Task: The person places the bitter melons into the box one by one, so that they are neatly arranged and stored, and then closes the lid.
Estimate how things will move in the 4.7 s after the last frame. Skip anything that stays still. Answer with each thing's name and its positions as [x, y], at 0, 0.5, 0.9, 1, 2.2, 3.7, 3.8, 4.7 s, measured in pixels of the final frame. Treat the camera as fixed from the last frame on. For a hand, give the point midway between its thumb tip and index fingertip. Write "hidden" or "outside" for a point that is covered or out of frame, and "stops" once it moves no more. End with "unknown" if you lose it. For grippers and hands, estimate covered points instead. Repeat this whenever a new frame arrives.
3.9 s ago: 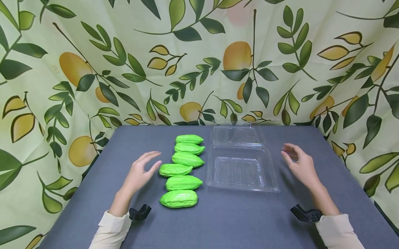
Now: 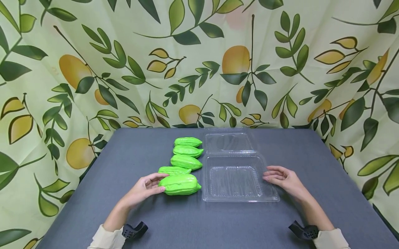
green bitter melon: [178, 183] [183, 178] [189, 175] [191, 175] [206, 173] [227, 173] [228, 173] [242, 174]
left hand: [167, 183] [172, 180] [178, 178] [179, 178] [200, 178] [225, 180] [226, 180] [244, 183]

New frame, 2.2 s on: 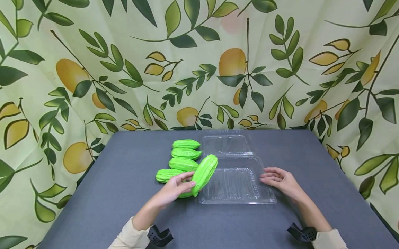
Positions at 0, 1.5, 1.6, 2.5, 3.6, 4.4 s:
green bitter melon: [204, 174] [225, 174] [226, 175] [240, 175] [248, 175] [251, 180]
left hand: [198, 180] [223, 181] [224, 182] [242, 184] [251, 183] [252, 185]

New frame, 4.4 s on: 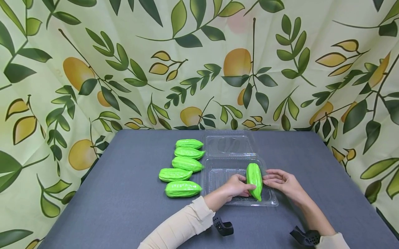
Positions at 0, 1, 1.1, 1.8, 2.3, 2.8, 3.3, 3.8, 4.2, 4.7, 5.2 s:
left hand: [255, 186] [254, 187] [253, 187] [243, 182] [233, 178] [222, 179] [212, 179] [197, 178] [189, 179] [184, 182] [184, 189]

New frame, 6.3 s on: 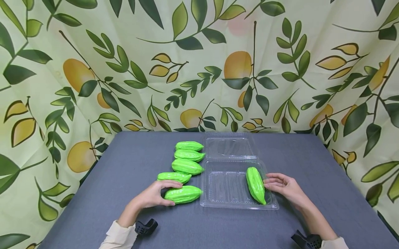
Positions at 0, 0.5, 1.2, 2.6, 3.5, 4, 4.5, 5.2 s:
green bitter melon: [183, 194] [183, 193] [180, 193] [177, 172] [193, 171] [200, 172] [209, 175] [218, 177]
left hand: [180, 198] [179, 197] [175, 195] [171, 167] [185, 166] [192, 165] [201, 166] [212, 168]

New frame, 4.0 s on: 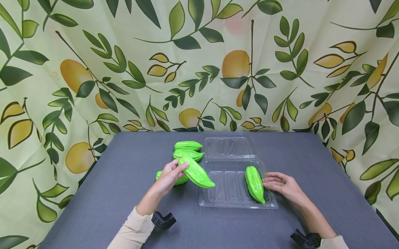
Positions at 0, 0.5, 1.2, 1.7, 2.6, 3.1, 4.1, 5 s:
green bitter melon: [196, 172] [205, 175] [214, 177] [223, 180] [237, 185] [242, 181] stops
left hand: [191, 165] [200, 166] [211, 167] [222, 170] [239, 174] [244, 170] [244, 174] [238, 174]

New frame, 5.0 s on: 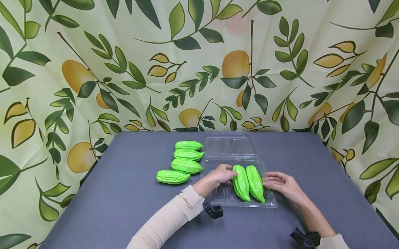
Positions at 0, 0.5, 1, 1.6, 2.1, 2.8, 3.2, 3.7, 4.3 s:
left hand: [238, 173] [234, 172] [231, 171] [226, 175] [215, 177] [189, 170] [179, 168] [172, 170] [169, 175]

